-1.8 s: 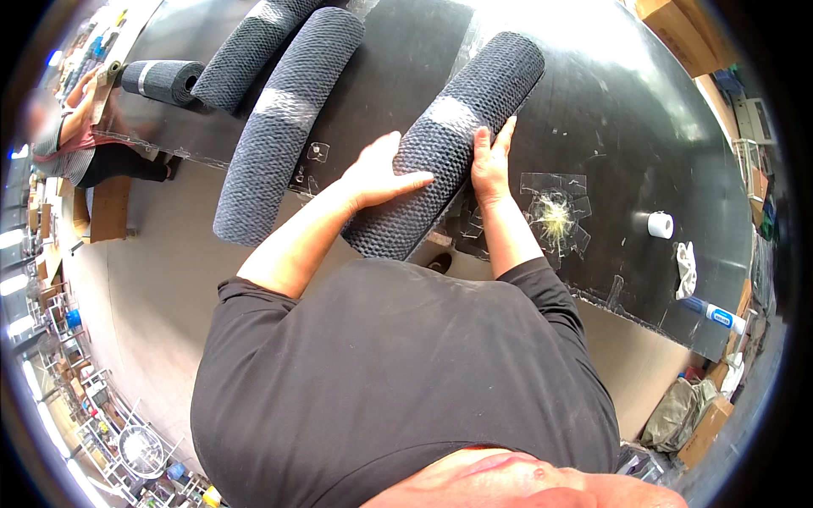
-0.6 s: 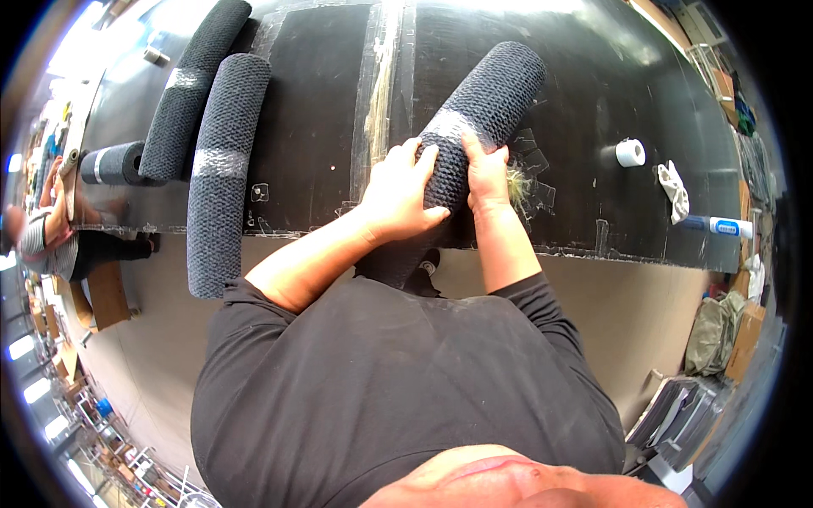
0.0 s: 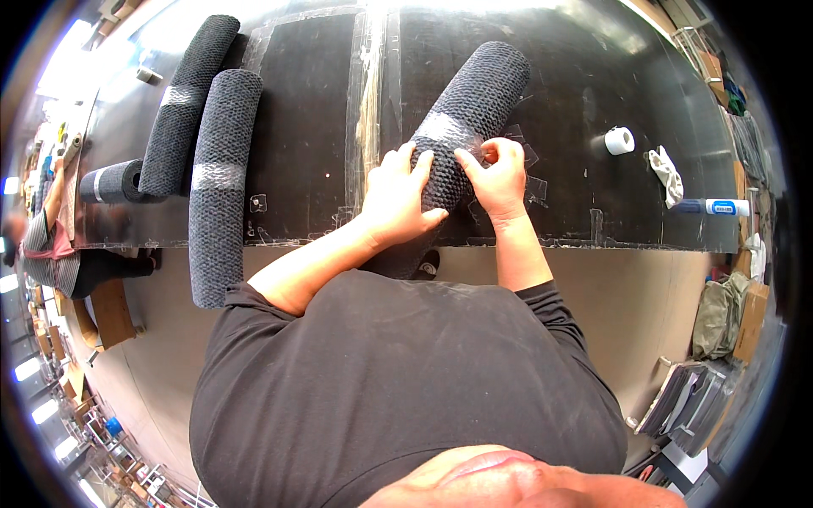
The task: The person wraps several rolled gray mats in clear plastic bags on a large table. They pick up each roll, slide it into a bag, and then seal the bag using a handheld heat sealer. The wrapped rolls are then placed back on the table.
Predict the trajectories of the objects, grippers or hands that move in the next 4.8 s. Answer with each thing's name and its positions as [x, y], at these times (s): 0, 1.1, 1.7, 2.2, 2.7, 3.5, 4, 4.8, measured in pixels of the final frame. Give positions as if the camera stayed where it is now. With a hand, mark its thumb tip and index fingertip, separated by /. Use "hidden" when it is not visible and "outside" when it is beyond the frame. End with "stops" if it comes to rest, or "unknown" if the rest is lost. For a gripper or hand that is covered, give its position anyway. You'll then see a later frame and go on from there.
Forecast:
gray textured rolled mat: [442, 152] [403, 129] [323, 63] [306, 82] [306, 93] [317, 119] [302, 125] [283, 125]
clear plastic film strip: [451, 132] [413, 102] [534, 61] [501, 94] [321, 67] [552, 67] [374, 113] [499, 90]
left hand: [439, 212]/[427, 153] [288, 164]/[277, 145] [265, 124]/[228, 113] [337, 120]/[276, 106] [300, 155]/[270, 132] [307, 147]/[264, 104] [306, 159]/[252, 116] [178, 109]/[200, 80]
right hand: [467, 151]/[487, 144] [432, 127]/[437, 140] [751, 218]/[744, 234] [720, 238]/[713, 227] [313, 76]/[341, 52] unknown

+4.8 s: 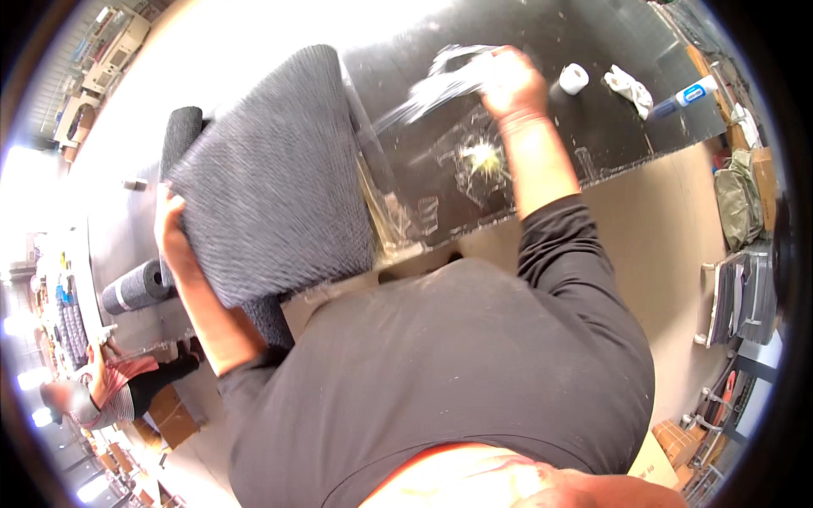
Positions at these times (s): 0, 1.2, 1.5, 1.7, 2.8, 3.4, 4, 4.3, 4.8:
gray textured rolled mat: [277, 184] [437, 113] [400, 124] [382, 132] [425, 120] [441, 88] [414, 96] [403, 105] [392, 105]
gray textured rolled mat: [264, 320] [264, 320] [264, 320] [264, 320] [264, 320] [264, 320] [231, 272] [224, 283] [223, 276]
clear plastic film strip: [228, 254] [228, 254] [228, 254] [228, 254] [228, 254] [228, 254] [229, 251] [232, 245] [228, 234]
left hand: [179, 198]/[189, 168] [410, 202]/[413, 169] [296, 260]/[288, 257] [282, 250]/[262, 233] [375, 224]/[318, 211] [370, 173]/[323, 147] [267, 328]/[229, 337] [274, 324]/[243, 314] [289, 316]/[253, 305]
right hand: [515, 57]/[505, 54] [433, 214]/[434, 215] [422, 212]/[428, 211] [440, 223]/[444, 219] [523, 107]/[536, 64] [551, 94]/[549, 75] [509, 96]/[513, 66] [387, 183]/[372, 158] [264, 233]/[261, 253]

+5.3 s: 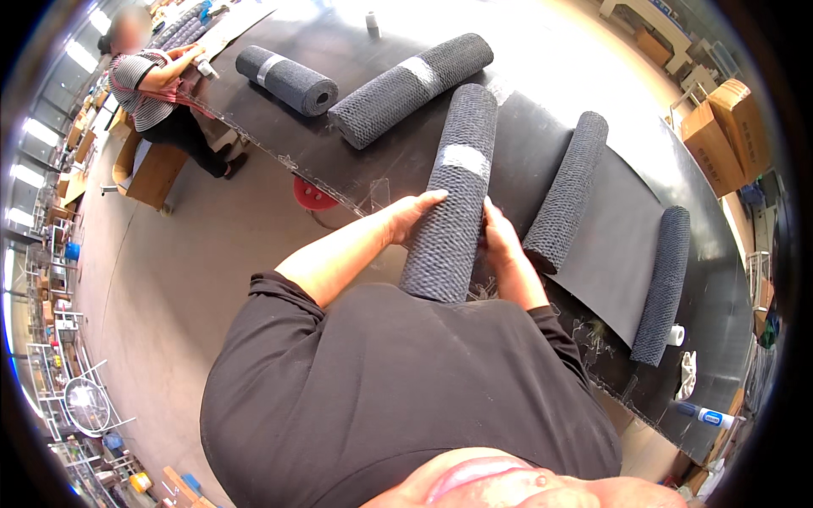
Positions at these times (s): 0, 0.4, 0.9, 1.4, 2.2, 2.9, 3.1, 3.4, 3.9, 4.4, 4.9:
gray textured rolled mat: [456, 184] [500, 195] [491, 187] [443, 173] [441, 177] [447, 187] [447, 188] [452, 187] [439, 181] [443, 177] [449, 170]
clear plastic film strip: [462, 160] [506, 175] [497, 163] [451, 167] [452, 170] [458, 183] [458, 185] [465, 184] [467, 172] [467, 166] [468, 158]
left hand: [447, 190]/[458, 206] [468, 207]/[457, 184] [491, 196]/[481, 182] [433, 213]/[424, 167] [437, 219]/[430, 173] [442, 222]/[437, 175] [440, 219]/[436, 172] [437, 207]/[434, 166] [463, 183]/[459, 179] [460, 154]/[456, 148] [454, 138]/[455, 137]
right hand: [487, 194]/[466, 196] [493, 210]/[533, 197] [494, 198]/[513, 188] [465, 184]/[471, 159] [473, 190]/[478, 190] [475, 205]/[477, 206] [460, 217]/[467, 219] [477, 204]/[476, 212] [472, 188]/[471, 183] [470, 172]/[468, 180] [477, 173]/[481, 182]

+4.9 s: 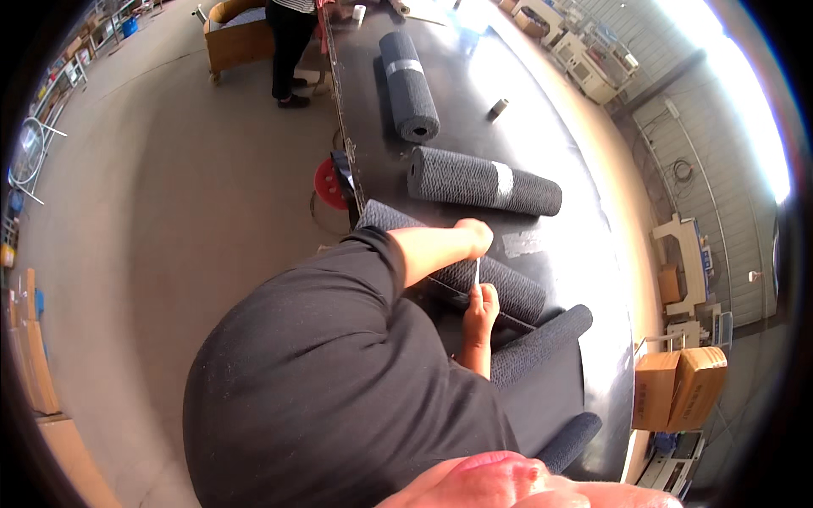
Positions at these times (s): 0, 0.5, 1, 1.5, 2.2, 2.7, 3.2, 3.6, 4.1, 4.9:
gray textured rolled mat: [457, 267] [451, 265] [454, 265] [453, 264] [457, 266] [448, 263] [441, 265] [443, 280] [427, 285] [417, 246]
clear plastic film strip: [478, 269] [480, 266] [491, 260] [482, 266] [481, 277] [472, 267] [466, 276] [471, 293] [450, 283] [471, 301]
left hand: [478, 245]/[478, 245] [476, 267]/[481, 266] [489, 256]/[487, 250] [491, 248]/[484, 241] [456, 280]/[479, 245] [422, 284]/[442, 257] [430, 301]/[458, 255] [436, 292]/[436, 258] [443, 291]/[444, 267] [410, 209]/[398, 209]
right hand: [476, 286]/[473, 295] [483, 268]/[478, 271] [491, 265]/[484, 269] [466, 280]/[473, 289] [484, 300]/[479, 301] [458, 287]/[460, 287] [444, 299]/[438, 307] [463, 297]/[458, 301] [444, 287]/[450, 302] [525, 269]/[522, 275]

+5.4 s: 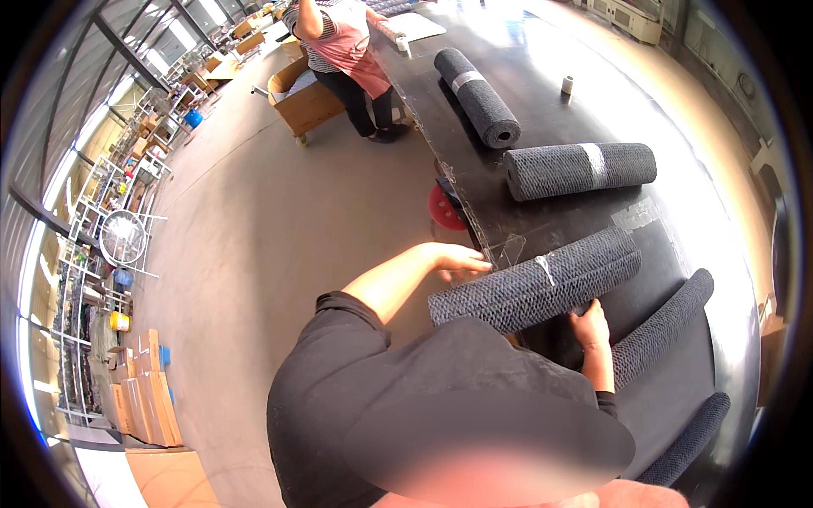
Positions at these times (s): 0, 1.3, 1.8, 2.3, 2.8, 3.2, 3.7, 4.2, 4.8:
gray textured rolled mat: [539, 284] [535, 211] [538, 214] [538, 217] stops
clear plastic film strip: [546, 269] [651, 288] [599, 317] [556, 272] [542, 265] [545, 271] [539, 289] stops
left hand: [489, 267]/[479, 258] [456, 249]/[450, 239] [458, 249]/[444, 217] [456, 243]/[446, 221] [462, 250]/[448, 225] [462, 259]/[448, 232] [457, 249]/[445, 229] [450, 232]/[449, 221] [452, 234]/[450, 223]
right hand: [570, 312]/[592, 302] [721, 348]/[713, 354] [663, 306]/[652, 289] [548, 265]/[560, 256] [559, 251]/[552, 256] [557, 257]/[558, 259] [562, 258]/[561, 263] [561, 264]/[560, 264] [563, 258]/[560, 267]

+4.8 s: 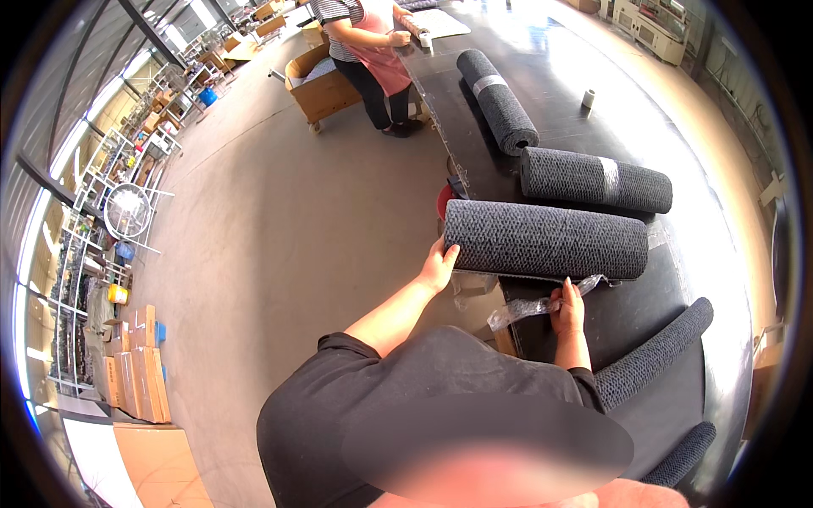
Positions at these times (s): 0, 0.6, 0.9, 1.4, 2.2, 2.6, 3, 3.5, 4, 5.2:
gray textured rolled mat: [546, 239] [546, 239] [552, 241] [556, 230] [560, 231] [566, 238] stops
clear plastic film strip: [540, 305] [540, 302] [574, 267] [598, 291] [678, 374] [691, 416] [664, 375] [630, 334] [616, 310] [562, 334]
left hand: [458, 244]/[457, 232] [458, 247]/[458, 235] [474, 244]/[471, 245] [484, 240]/[481, 248] [486, 198]/[491, 206] [458, 192]/[487, 209] [474, 200]/[490, 209] [479, 217]/[482, 226] [478, 224]/[471, 228] [480, 230]/[482, 234]
right hand: [568, 279]/[563, 288] [564, 279]/[562, 288] [588, 237]/[590, 254] [645, 252]/[643, 272] [741, 351]/[725, 371] unknown

